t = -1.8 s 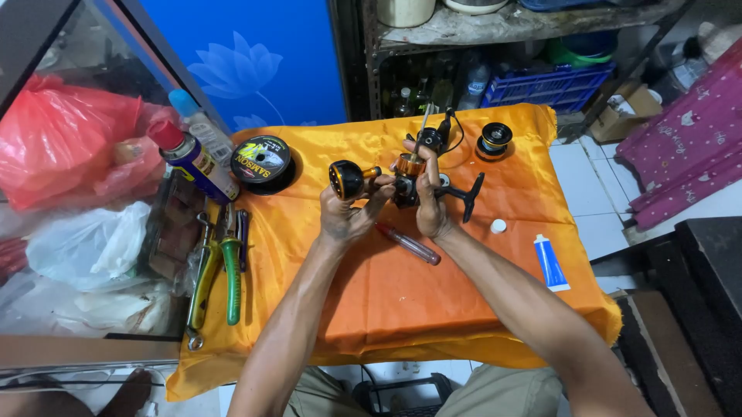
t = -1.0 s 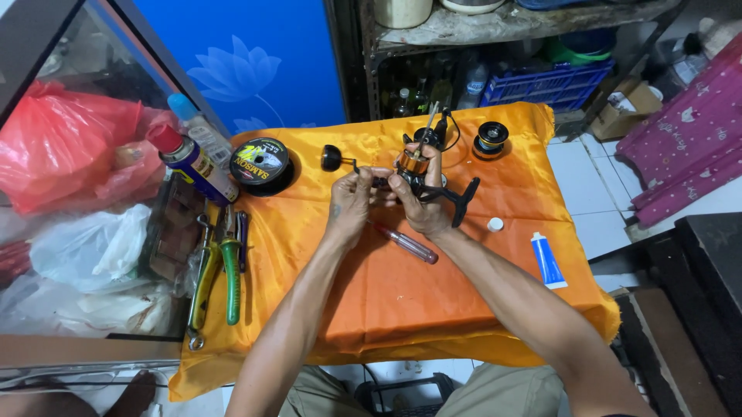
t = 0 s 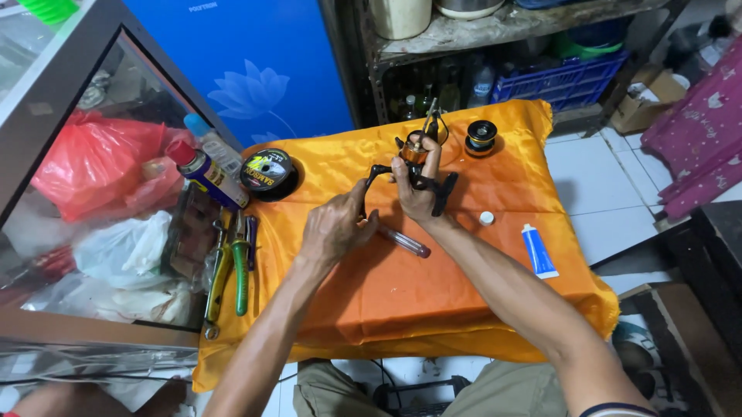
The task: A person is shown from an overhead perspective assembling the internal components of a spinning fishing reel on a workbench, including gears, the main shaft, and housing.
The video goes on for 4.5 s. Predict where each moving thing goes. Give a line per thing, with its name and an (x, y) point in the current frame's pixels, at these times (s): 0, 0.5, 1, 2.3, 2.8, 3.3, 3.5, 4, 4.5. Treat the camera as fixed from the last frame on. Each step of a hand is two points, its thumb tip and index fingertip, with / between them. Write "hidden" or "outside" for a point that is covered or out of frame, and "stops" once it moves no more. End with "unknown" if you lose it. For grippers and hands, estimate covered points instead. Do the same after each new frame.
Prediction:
black and orange fishing reel body with crank handle: (413, 166) (404, 175) (391, 190) (403, 177) (403, 176) (387, 195) (397, 183) (389, 183) (403, 173)
left hand: (372, 213)/(364, 181) (375, 214)/(375, 174) (369, 122)/(348, 132) (381, 231)/(369, 216) (341, 154)/(324, 163) (375, 162)/(361, 156) (343, 133)/(329, 140) (383, 191)/(370, 186) (344, 192)/(331, 196)
right hand: (397, 156)/(413, 136) (388, 168)/(396, 148) (377, 186)/(381, 162) (380, 166)/(390, 152) (390, 166)/(397, 146) (365, 198)/(374, 170) (385, 174)/(391, 152) (373, 181)/(381, 156) (389, 163)/(396, 148)

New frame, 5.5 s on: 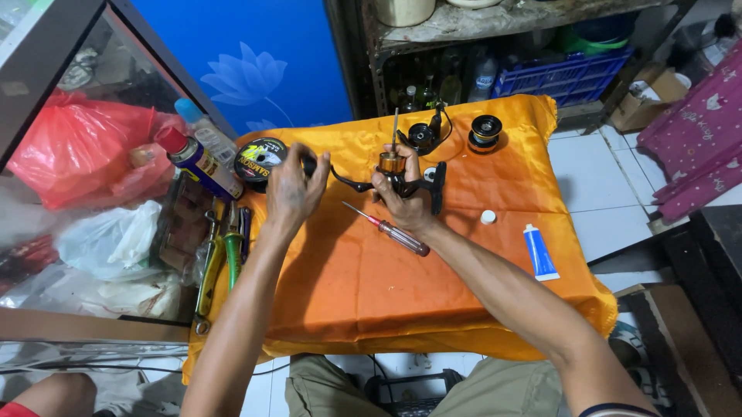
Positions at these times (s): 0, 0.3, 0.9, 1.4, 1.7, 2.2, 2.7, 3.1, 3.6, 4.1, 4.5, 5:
black and orange fishing reel body with crank handle: (395, 178) (405, 173) (395, 180) (412, 169) (399, 177) (397, 179) (396, 180) (407, 171) (402, 175) (411, 171) (401, 176) (400, 176)
left hand: (327, 154)/(314, 162) (350, 218)/(336, 214) (324, 132)/(314, 135) (357, 208)/(345, 209) (366, 184)/(349, 166) (335, 193)/(325, 202) (352, 152)/(334, 133) (347, 213)/(336, 207) (329, 129)/(320, 128) (376, 230)/(361, 204) (367, 193)/(353, 169) (329, 141)/(325, 153)
right hand: (375, 174)/(386, 148) (388, 162)/(397, 141) (380, 173)/(388, 146) (407, 153)/(414, 136) (386, 171)/(399, 147) (383, 172)/(394, 150) (385, 173)/(394, 151) (394, 160)/(406, 142) (391, 166)/(402, 146) (391, 160)/(409, 140) (385, 169)/(399, 149) (386, 168)/(398, 150)

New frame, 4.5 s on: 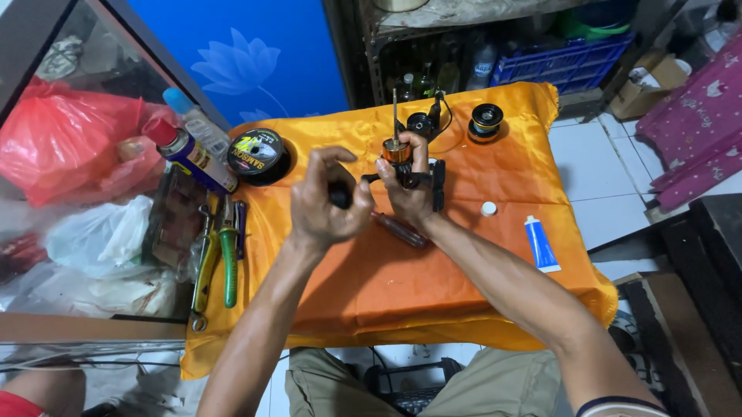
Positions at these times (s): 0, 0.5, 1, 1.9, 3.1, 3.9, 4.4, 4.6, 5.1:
black and orange fishing reel body with crank handle: (400, 167) (399, 167) (396, 167) (387, 174) (399, 165) (398, 169) (396, 170) (390, 171) (384, 172)
left hand: (366, 185)/(351, 160) (326, 131)/(321, 143) (375, 215)/(337, 168) (315, 129)/(308, 149) (366, 217)/(358, 230) (356, 206)/(346, 220) (361, 206)/(351, 233) (356, 209)/(350, 236) (324, 203)/(323, 190)
right hand: (384, 160)/(398, 139) (385, 158)/(397, 140) (385, 158)/(397, 139) (374, 166)/(382, 146) (388, 157)/(397, 139) (374, 178)/(390, 140) (375, 180)/(391, 140) (370, 185)/(388, 145) (367, 212)/(379, 140)

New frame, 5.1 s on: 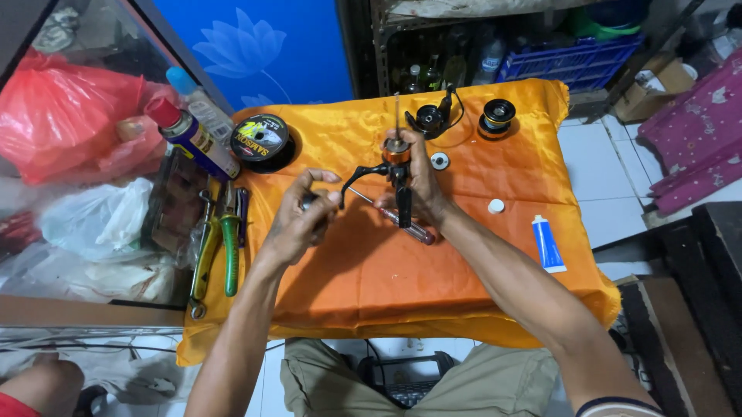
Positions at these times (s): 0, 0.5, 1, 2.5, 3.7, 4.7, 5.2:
black and orange fishing reel body with crank handle: (398, 166) (406, 166) (395, 179) (398, 167) (360, 202) (349, 203) (374, 172)
left hand: (336, 194)/(334, 181) (357, 209)/(352, 193) (315, 118)/(315, 117) (368, 170)/(365, 177) (337, 176)/(333, 186) (346, 169)/(338, 191) (356, 169)/(358, 165)
right hand: (379, 205)/(393, 132) (381, 186)/(399, 132) (375, 210)/(391, 150) (363, 201)/(407, 124) (350, 214)/(363, 192) (349, 219)/(353, 183) (363, 183)/(375, 147)

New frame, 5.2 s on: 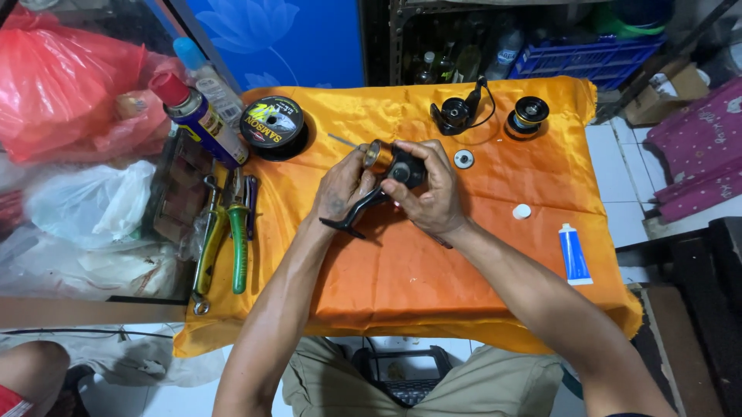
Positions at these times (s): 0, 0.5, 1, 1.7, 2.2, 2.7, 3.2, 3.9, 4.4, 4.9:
black and orange fishing reel body with crank handle: (395, 168) (408, 146) (418, 148) (421, 145) (427, 143) (418, 133) (421, 148) (400, 167) (382, 184) (383, 182)
left hand: (376, 164)/(377, 159) (341, 142)/(340, 126) (373, 172)/(356, 154) (375, 168)/(375, 160) (383, 171)/(373, 142) (371, 168)/(375, 153) (276, 177)/(351, 125) (326, 139)/(332, 147) (316, 134)/(344, 156) (358, 153)/(355, 117)
right hand: (385, 180)/(399, 141) (422, 144)/(411, 118) (437, 142)/(412, 140) (438, 129)/(409, 150) (441, 139)/(419, 137) (415, 136)/(422, 98) (422, 145)/(421, 119) (398, 171)/(397, 137) (373, 200)/(374, 158) (378, 198)/(400, 155)

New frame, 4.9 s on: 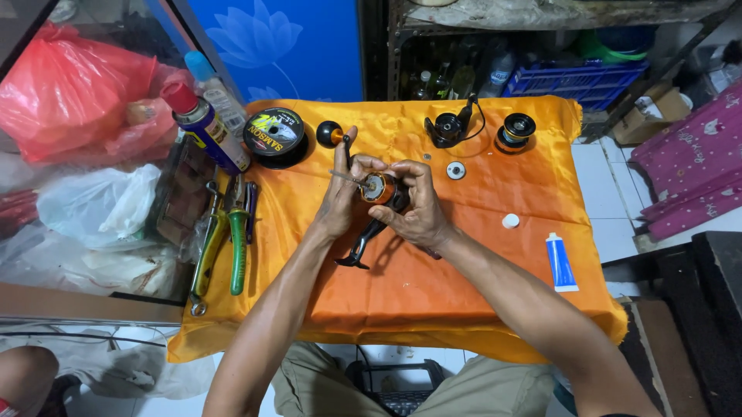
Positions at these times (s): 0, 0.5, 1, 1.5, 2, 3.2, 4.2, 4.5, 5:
black and orange fishing reel body with crank handle: (381, 192) (378, 207) (378, 205) (393, 170) (384, 167) (360, 172) (365, 193) (362, 198) (368, 205)
left hand: (359, 164)/(356, 130) (361, 178)/(370, 134) (364, 178)/(376, 135) (379, 185)/(367, 151) (379, 171)/(356, 155) (365, 176)/(323, 132) (379, 209)/(376, 158) (377, 216)/(372, 147) (383, 229)/(381, 152)
right hand: (376, 207)/(398, 167) (364, 223)/(389, 184) (368, 223)/(386, 188) (395, 177)/(403, 148) (386, 165)/(395, 144) (374, 186)/(377, 152) (366, 211)/(370, 177) (382, 200)/(371, 179) (379, 197)/(373, 192)

